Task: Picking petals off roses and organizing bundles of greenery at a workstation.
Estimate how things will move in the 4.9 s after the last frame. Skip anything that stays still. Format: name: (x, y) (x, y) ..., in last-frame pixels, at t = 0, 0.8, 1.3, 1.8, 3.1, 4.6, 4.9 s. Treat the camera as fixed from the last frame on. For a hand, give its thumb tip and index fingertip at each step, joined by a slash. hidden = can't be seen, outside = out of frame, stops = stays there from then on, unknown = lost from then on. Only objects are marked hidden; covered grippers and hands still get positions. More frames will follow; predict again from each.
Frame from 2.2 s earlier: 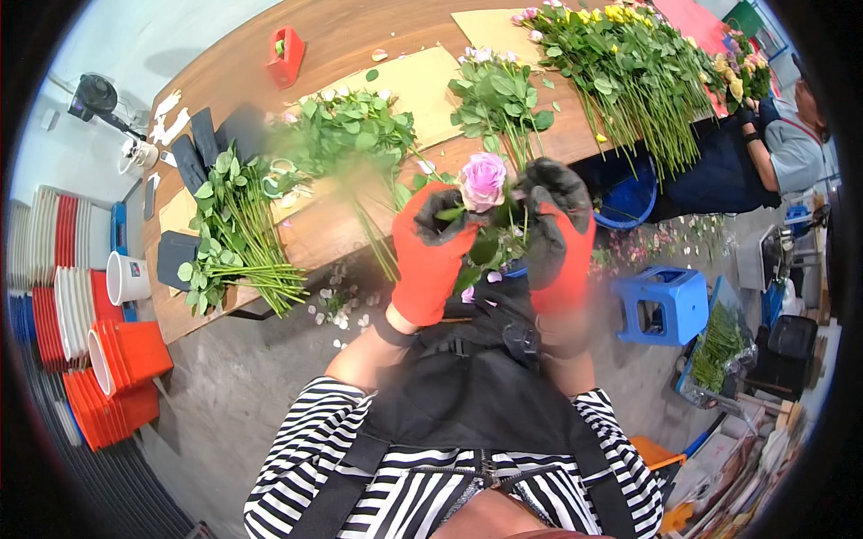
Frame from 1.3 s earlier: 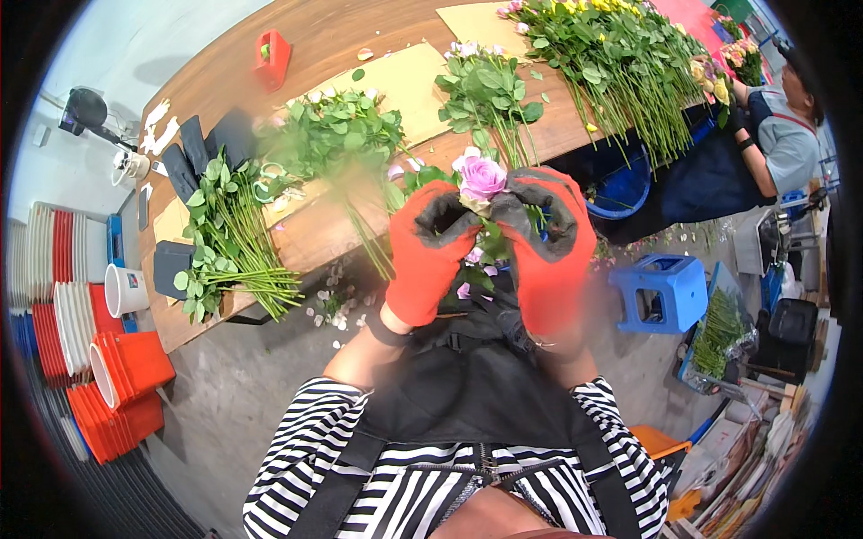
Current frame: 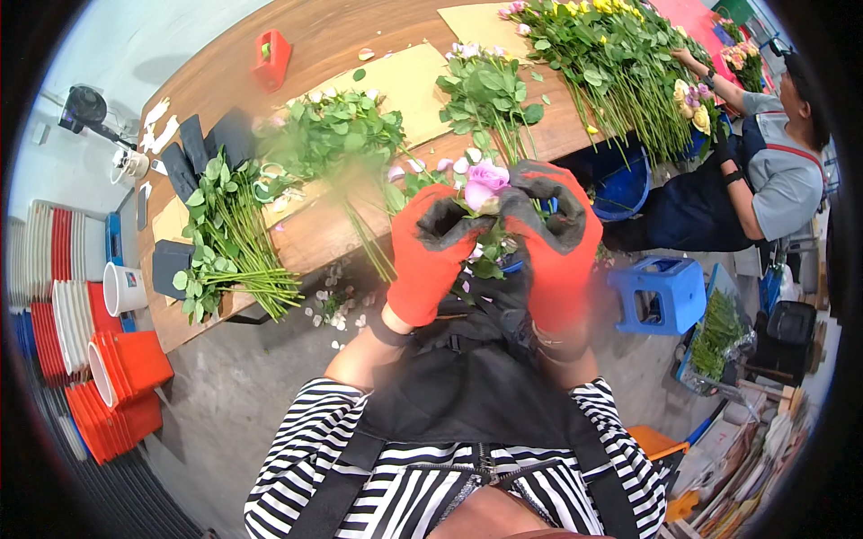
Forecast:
pink rose with leafy stem: (485, 194) (477, 195) (352, 158) (342, 168) hidden hidden hidden
pink rose with leafy stem: hidden hidden hidden hidden (404, 174) (479, 132) (494, 145)
left hand: (473, 227)/(464, 199) (471, 224)/(464, 198) (290, 119)/(300, 102) (408, 212)/(402, 194) (386, 176)/(393, 162) (467, 167)/(454, 143) (486, 175)/(461, 152)
right hand: (504, 218)/(520, 176) (518, 208)/(524, 185) (473, 304)/(463, 244) (524, 176)/(534, 150) (534, 241)/(535, 212) (550, 159)/(558, 116) (500, 182)/(532, 129)

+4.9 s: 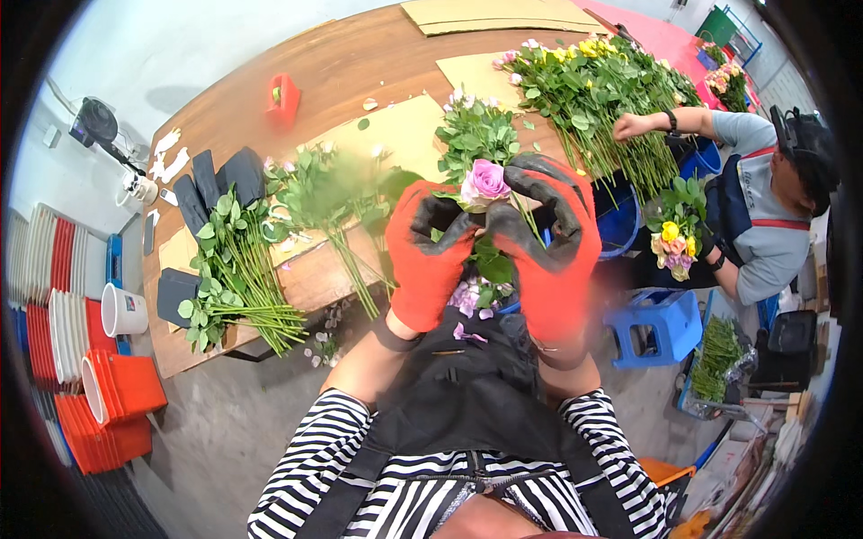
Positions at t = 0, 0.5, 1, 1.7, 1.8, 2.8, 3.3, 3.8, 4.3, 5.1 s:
pink rose with leafy stem: (484, 194) (467, 202) (477, 212) (471, 211) (470, 211) (433, 220) (448, 166) (470, 163) hidden hidden
pink rose with leafy stem: hidden hidden hidden hidden hidden hidden hidden (370, 222) (385, 221) (405, 217)
left hand: (478, 220)/(456, 201) (463, 224)/(461, 212) (472, 240)/(462, 212) (467, 238)/(448, 225) (465, 237)/(448, 225) (415, 191)/(408, 182) (350, 189)/(342, 177) (386, 278)/(363, 272) (387, 262)/(389, 264) (367, 187)/(378, 173)
right hand: (489, 225)/(515, 179) (519, 247)/(534, 211) (489, 228)/(508, 195) (479, 230)/(502, 204) (479, 233)/(502, 206) (510, 262)/(517, 216) (511, 278)/(511, 255) (462, 249)/(468, 228) (407, 289)/(410, 280) (519, 313)/(512, 290)

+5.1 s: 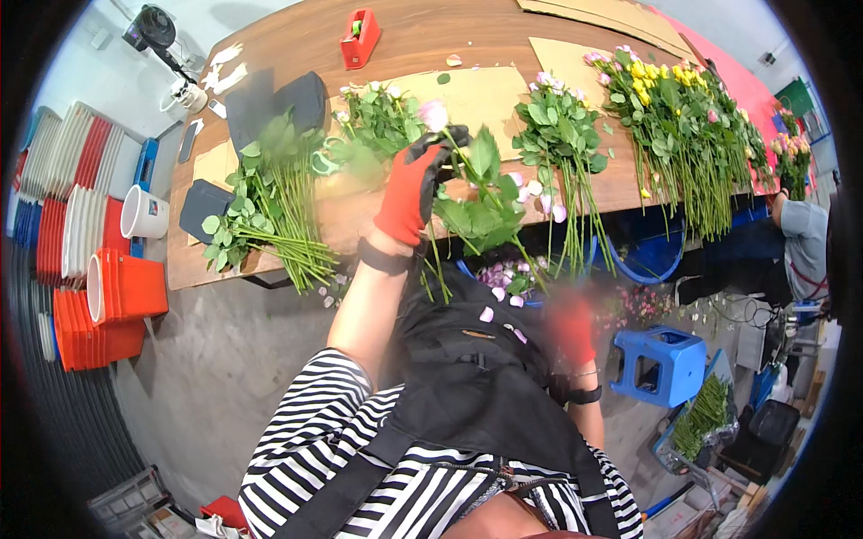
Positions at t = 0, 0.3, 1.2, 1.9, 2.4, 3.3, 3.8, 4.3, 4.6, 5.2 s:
pink rose with leafy stem: (475, 186) (472, 195) (528, 229) (534, 217) (534, 223) (535, 223) (517, 212) (547, 232) (540, 224) (511, 227)
left hand: (443, 144)/(457, 132) (460, 182)/(473, 167) (517, 241)/(525, 218) (523, 241)/(520, 211) (526, 245)/(524, 224) (528, 253)/(528, 228) (517, 239)/(513, 220) (535, 253)/(538, 234) (530, 243)/(530, 218) (506, 218)/(508, 203)
right hand: (554, 314)/(553, 289) (545, 314)/(552, 285) (580, 251)/(603, 203) (561, 245)/(584, 213) (572, 245)/(588, 214) (550, 251)/(570, 221) (566, 255)/(585, 217) (567, 252)/(580, 226) (583, 240)/(604, 207) (574, 262)/(584, 216)

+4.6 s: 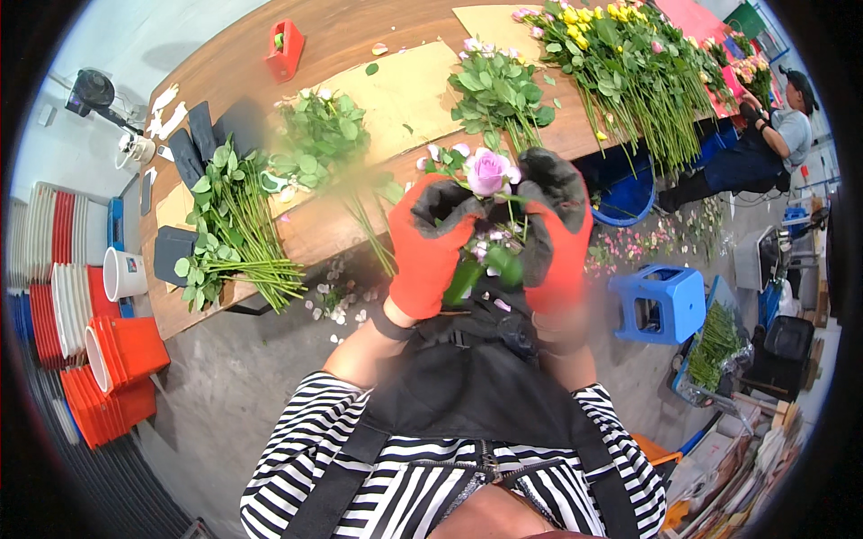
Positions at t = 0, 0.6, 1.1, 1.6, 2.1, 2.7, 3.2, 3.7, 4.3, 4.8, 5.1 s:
pink rose with leafy stem: (487, 189) (459, 199) (375, 166) (385, 165) (354, 168) (354, 168) hidden hidden hidden hidden hidden
pink rose with leafy stem: hidden hidden hidden hidden hidden hidden (365, 155) (425, 101) (402, 166) (470, 213) (484, 212)
loose petals and leaves: (442, 160) (442, 160) (442, 160) (442, 160) (460, 167) (441, 191) (408, 235) (408, 235) hidden hidden hidden
left hand: (471, 211)/(466, 185) (443, 191)/(443, 175) (316, 125)/(329, 120) (348, 119)/(335, 109) (487, 175)/(474, 153) (493, 262)/(492, 237) (337, 201)/(341, 190) (377, 167)/(365, 149) (375, 145)/(381, 126) (466, 222)/(469, 195) (473, 222)/(481, 201)
right hand: (527, 196)/(543, 157) (525, 220)/(527, 171) (470, 257)/(488, 207) (477, 265)/(455, 227) (514, 174)/(533, 131) (453, 187)/(452, 163) (457, 218)/(450, 199) (530, 246)/(527, 223) (541, 265)/(543, 245) (488, 217)/(505, 176) (515, 203)/(515, 187)

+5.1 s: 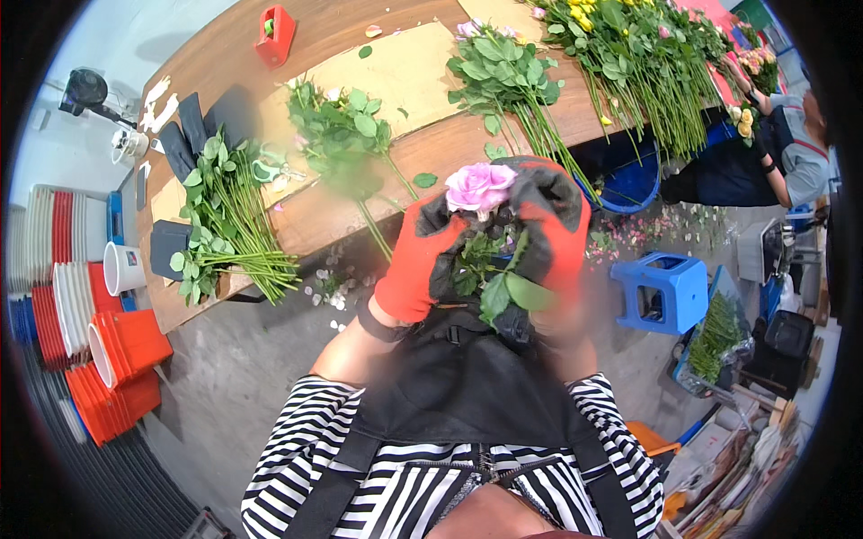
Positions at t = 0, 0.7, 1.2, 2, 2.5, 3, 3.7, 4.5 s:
pink rose with leafy stem: (481, 205) (479, 195) (490, 202) (491, 202) (488, 200) (482, 202) (370, 160) hidden
left hand: (469, 216)/(479, 192) (471, 216)/(470, 195) (468, 209)/(472, 199) (475, 217)/(463, 195) (464, 224)/(466, 192) (461, 221)/(467, 196) (313, 141)/(306, 116) (366, 196)/(369, 183)
right hand: (516, 197)/(517, 179) (488, 215)/(512, 182) (549, 184)/(548, 149) (534, 201)/(539, 167) (542, 206)/(542, 168) (511, 210)/(512, 181) (509, 272)/(518, 242) (456, 209)/(459, 194)

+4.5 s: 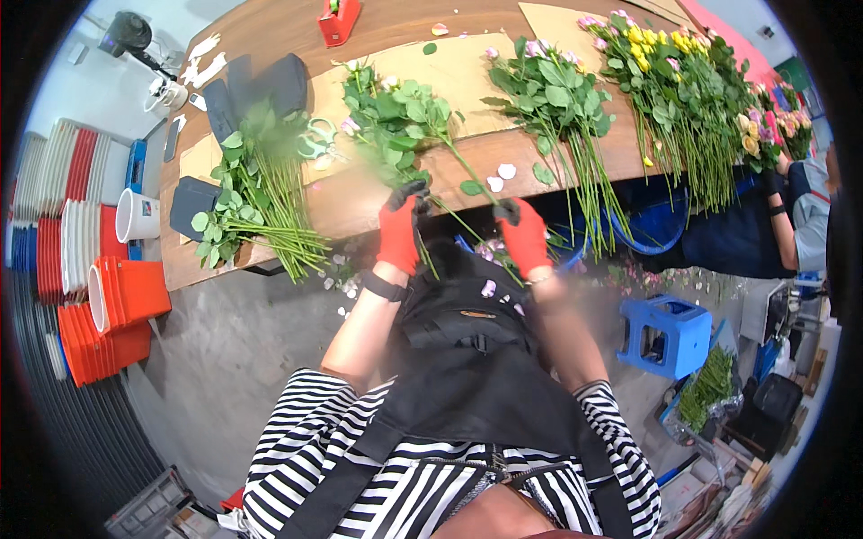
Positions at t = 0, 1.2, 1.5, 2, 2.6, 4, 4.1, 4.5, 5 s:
pink rose with leafy stem: (442, 143) (513, 219) (518, 215) (531, 214) (534, 212) (534, 211) (529, 212) (536, 210) (509, 195)
left hand: (415, 192)/(419, 180) (506, 236)/(516, 215) (510, 234)/(516, 205) (517, 246)/(512, 204) (520, 242)/(521, 213) (528, 246)/(525, 224) (527, 234)/(522, 213) (521, 234)/(513, 210) (506, 206)/(505, 186)
right hand: (498, 222)/(503, 208) (558, 225)/(571, 202) (589, 234)/(610, 201) (546, 243)/(573, 208) (607, 223)/(620, 197) (555, 251)/(587, 224) (595, 251)/(610, 231) (550, 244)/(587, 214) (601, 218)/(607, 195)

